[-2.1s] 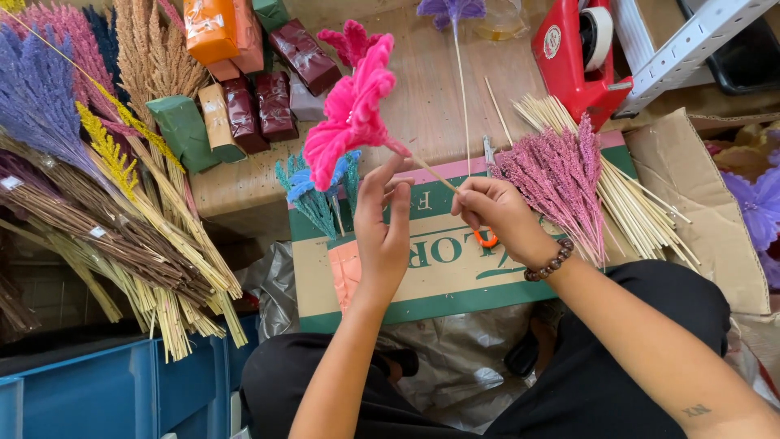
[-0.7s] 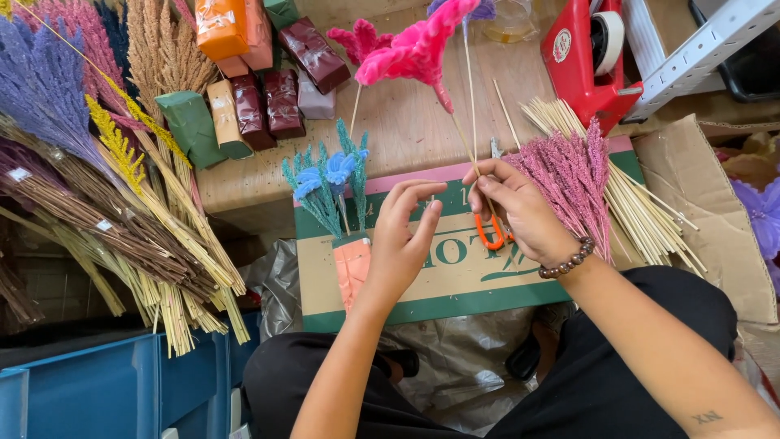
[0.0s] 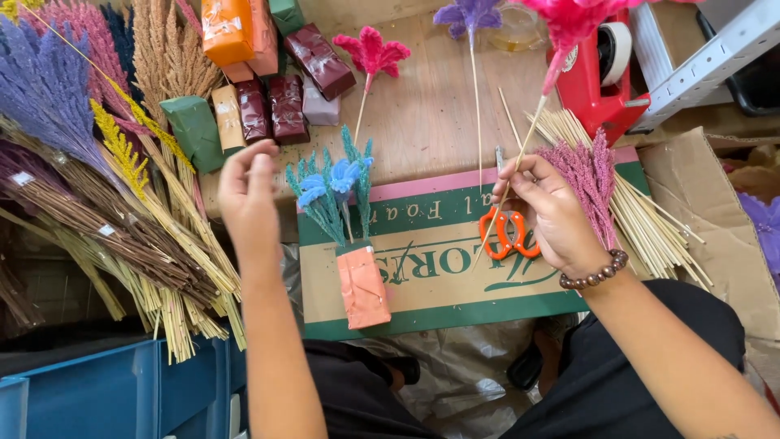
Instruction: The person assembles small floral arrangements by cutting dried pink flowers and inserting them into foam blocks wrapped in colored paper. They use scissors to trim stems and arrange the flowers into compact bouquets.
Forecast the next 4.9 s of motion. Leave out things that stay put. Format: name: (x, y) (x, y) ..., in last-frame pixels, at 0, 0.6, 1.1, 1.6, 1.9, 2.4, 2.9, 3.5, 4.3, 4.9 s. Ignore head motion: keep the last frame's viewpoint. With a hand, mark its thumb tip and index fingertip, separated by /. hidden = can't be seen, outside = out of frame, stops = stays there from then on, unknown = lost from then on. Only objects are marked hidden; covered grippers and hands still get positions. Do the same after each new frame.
large pink pipe-cleaner flower on a wooden stick: (565, 34) (570, 34) (565, 31) (598, 39) (592, 34) (634, 39) (523, 34) (498, 74) (600, 37) (711, 49)
foam block wrapped in tan paper: (229, 118) (229, 121) (216, 129) (196, 123) (377, 230) (444, 226) (442, 232) (482, 247) (528, 332) (450, 222)
foam block wrapped in green paper: (194, 133) (194, 133) (167, 125) (193, 155) stops
left hand: (267, 163)/(275, 148) (245, 157)/(209, 145) (206, 154)/(194, 154) (251, 166)/(232, 146) (411, 264)/(389, 227) (468, 251)/(428, 203) (423, 210)/(410, 194) (468, 294)/(460, 215) (537, 367)/(551, 371) (456, 242)/(438, 201)
right hand: (512, 173)/(503, 174) (522, 175)/(511, 175) (525, 174)/(516, 172) (538, 162)/(529, 159) (535, 158)/(525, 153) (553, 155)/(540, 150) (542, 178)/(528, 182) (500, 208)/(494, 198) (542, 177)/(526, 182) (573, 166)/(562, 153)

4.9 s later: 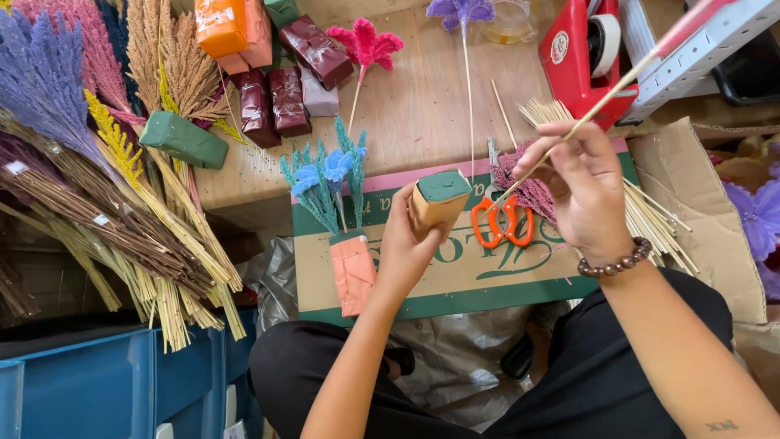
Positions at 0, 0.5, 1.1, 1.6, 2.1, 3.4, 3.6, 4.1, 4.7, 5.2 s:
large pink pipe-cleaner flower on a wooden stick: (685, 27) (716, 77) (689, 64) (672, 62) (650, 51) (751, 11) (710, 16) (590, 192) (779, 83) (744, 78)
foam block wrapped in tan paper: (438, 204) (455, 216) (458, 219) (459, 222) (466, 229) (428, 213) (411, 205) (414, 212) (444, 198) (445, 200)
left hand: (445, 226)/(428, 187) (457, 238)/(445, 198) (459, 242)/(451, 203) (463, 246)/(454, 204) (469, 250)/(458, 207) (432, 238)/(420, 198) (424, 231)/(399, 184) (430, 237)/(409, 193) (445, 217)/(432, 184) (447, 219)/(435, 185)
right hand: (556, 146)/(546, 134) (625, 121)/(621, 113) (603, 113)/(602, 106) (593, 114)/(590, 105) (567, 121)/(562, 110) (608, 98)/(594, 77) (553, 111)/(537, 102) (551, 114)/(532, 120) (566, 147)/(558, 148) (543, 152)/(528, 156)

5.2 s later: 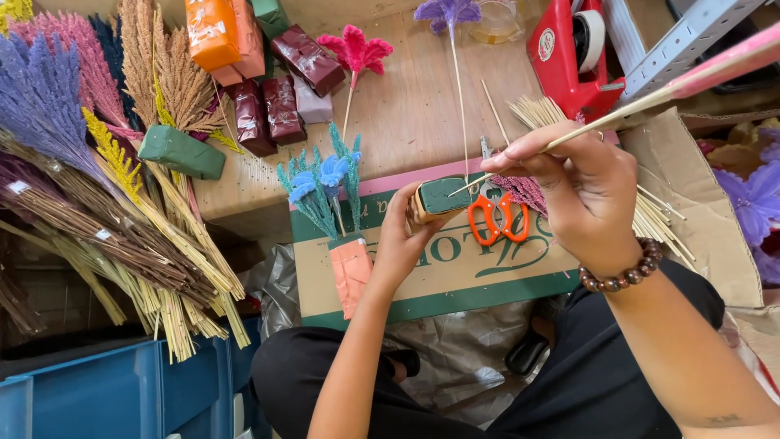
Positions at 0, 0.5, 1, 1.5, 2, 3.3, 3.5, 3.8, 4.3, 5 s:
large pink pipe-cleaner flower on a wooden stick: (713, 71) (696, 55) (684, 38) (618, 82) (501, 33) (581, 69) (534, 63) (530, 60) (490, 39) (527, 41)
foam block wrapped in tan paper: (439, 201) (442, 204) (442, 204) (441, 210) (451, 225) (446, 216) (446, 218) (447, 222) (462, 255) (459, 236)
left hand: (441, 219)/(428, 186) (443, 221)/(429, 186) (444, 222)/(430, 186) (446, 228)/(429, 189) (458, 247)/(439, 194) (455, 236)/(428, 190) (458, 237)/(430, 190) (459, 241)/(431, 189) (469, 249)/(473, 218) (486, 256)/(452, 200)
right hand: (526, 150)/(512, 155) (512, 147)/(498, 154) (496, 156)/(483, 159) (476, 176)/(461, 174) (466, 148)/(452, 141) (473, 162)/(460, 166) (466, 171)/(458, 174) (458, 174)/(453, 180) (470, 144)/(460, 141) (471, 163)/(467, 165)

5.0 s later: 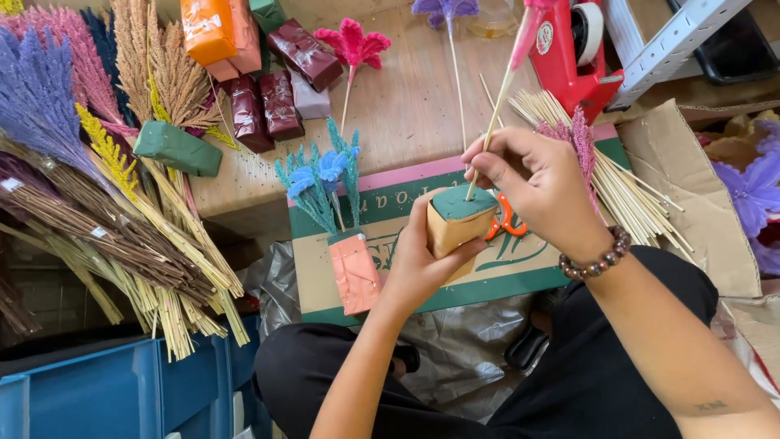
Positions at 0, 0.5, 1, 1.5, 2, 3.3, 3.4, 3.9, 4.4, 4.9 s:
large pink pipe-cleaner flower on a wooden stick: (528, 29) (558, 29) (515, 27) (540, 26) (539, 33) (507, 26) (519, 27) (561, 39) (532, 36) (489, 75)
foam block wrapped in tan paper: (459, 229) (457, 225) (456, 234) (456, 231) (454, 230) (462, 245) (463, 244) (459, 241) (464, 240) (456, 238)
right hand: (472, 154)/(468, 156) (472, 172)/(470, 176) (475, 152)/(465, 156) (476, 155)/(481, 179) (475, 157)/(479, 183) (478, 150)/(462, 172) (488, 158)/(471, 177) (482, 193)/(464, 211) (483, 152)/(469, 162) (462, 178)/(455, 184)

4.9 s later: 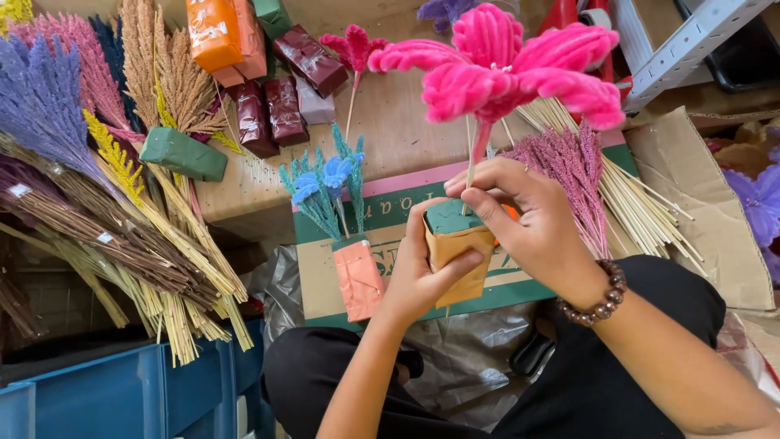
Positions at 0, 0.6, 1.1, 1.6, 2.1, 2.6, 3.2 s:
large pink pipe-cleaner flower on a wooden stick: (494, 85) (506, 195) (487, 196) (479, 183) (468, 164) (465, 169) (483, 145)
foam block wrapped in tan paper: (459, 248) (432, 234) hidden hidden hidden hidden (456, 233)
left hand: (479, 258)/(446, 200) (475, 240)/(448, 185) (464, 225)/(443, 174) (441, 221)/(435, 182) (461, 228)/(445, 188) (467, 231)/(450, 195) (473, 244)/(462, 209)
right hand: (465, 189)/(459, 194) (473, 205)/(466, 205) (489, 194)/(484, 190) (505, 205)/(501, 199) (503, 204)/(500, 195) (475, 197)/(472, 179) (469, 202)/(465, 181)

